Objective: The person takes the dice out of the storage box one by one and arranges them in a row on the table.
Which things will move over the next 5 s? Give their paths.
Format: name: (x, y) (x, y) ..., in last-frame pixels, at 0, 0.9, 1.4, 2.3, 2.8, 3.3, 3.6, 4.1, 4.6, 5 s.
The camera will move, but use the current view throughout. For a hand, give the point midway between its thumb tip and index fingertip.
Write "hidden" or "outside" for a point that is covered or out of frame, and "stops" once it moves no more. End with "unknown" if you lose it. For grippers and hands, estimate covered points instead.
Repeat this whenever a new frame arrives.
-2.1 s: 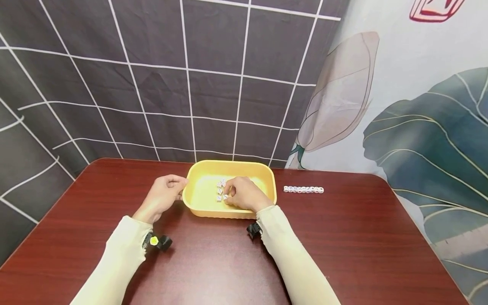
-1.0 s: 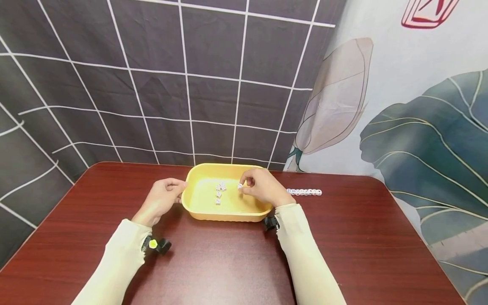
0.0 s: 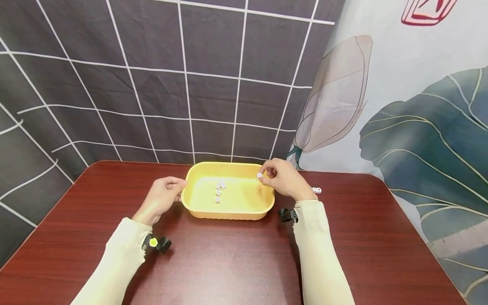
small white die: (259, 175) (285, 173) (299, 172) (315, 178) (322, 183) (323, 190) stops
right hand: (264, 180) (290, 177) (304, 177) (321, 180) (328, 186) (328, 193) (328, 192) (323, 183) (310, 174) (300, 171)

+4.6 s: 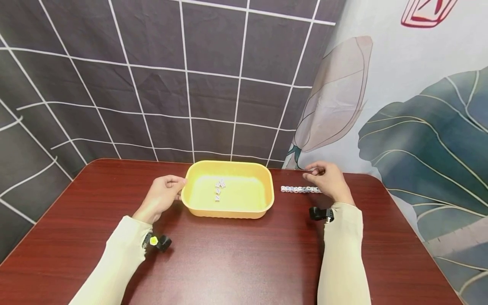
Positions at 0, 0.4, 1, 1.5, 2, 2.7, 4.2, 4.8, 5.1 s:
small white die: (217, 198) (217, 198) (217, 198) (217, 198) (217, 198) (217, 198) (221, 197) (230, 190) (236, 186)
right hand: (309, 173) (299, 170) (278, 168) (263, 170) (248, 175) (229, 193) (225, 200) (235, 195) (241, 191)

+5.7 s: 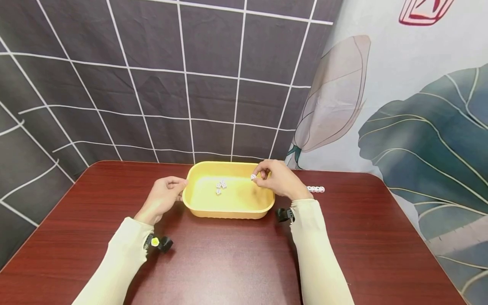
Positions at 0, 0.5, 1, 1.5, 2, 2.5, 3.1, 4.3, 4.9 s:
small white die: (253, 177) (266, 173) (280, 169) (296, 169) (310, 171) (322, 176) (328, 184) hidden hidden
right hand: (258, 181) (271, 176) (285, 174) (301, 173) (316, 174) (327, 178) (333, 185) (328, 185) (315, 174)

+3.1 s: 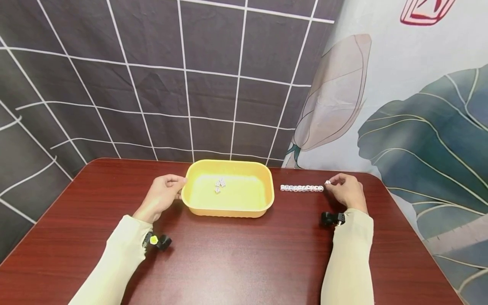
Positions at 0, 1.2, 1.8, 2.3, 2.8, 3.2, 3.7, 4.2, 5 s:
right hand: (332, 185) (327, 185) (314, 173) (295, 166) (270, 167) (250, 174) (231, 186) (226, 189) (228, 197)

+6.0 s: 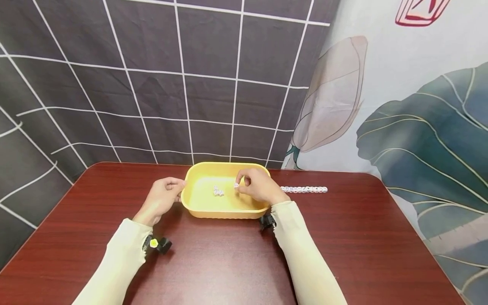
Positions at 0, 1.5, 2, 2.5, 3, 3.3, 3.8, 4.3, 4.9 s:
small white die: (236, 185) (272, 171) (286, 169) (297, 169) (310, 170) (314, 172) (325, 177) (333, 184) (329, 188)
right hand: (240, 189) (275, 176) (289, 173) (301, 173) (314, 174) (318, 176) (329, 180) (337, 187) (335, 191)

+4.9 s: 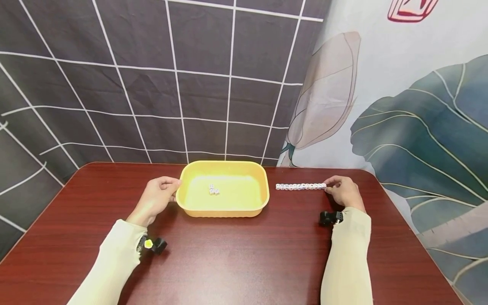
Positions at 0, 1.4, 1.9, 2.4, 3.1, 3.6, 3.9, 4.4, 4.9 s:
right hand: (330, 188) (298, 165) (276, 167) (258, 169) (236, 180) (225, 188) (220, 190) (222, 194) (222, 194)

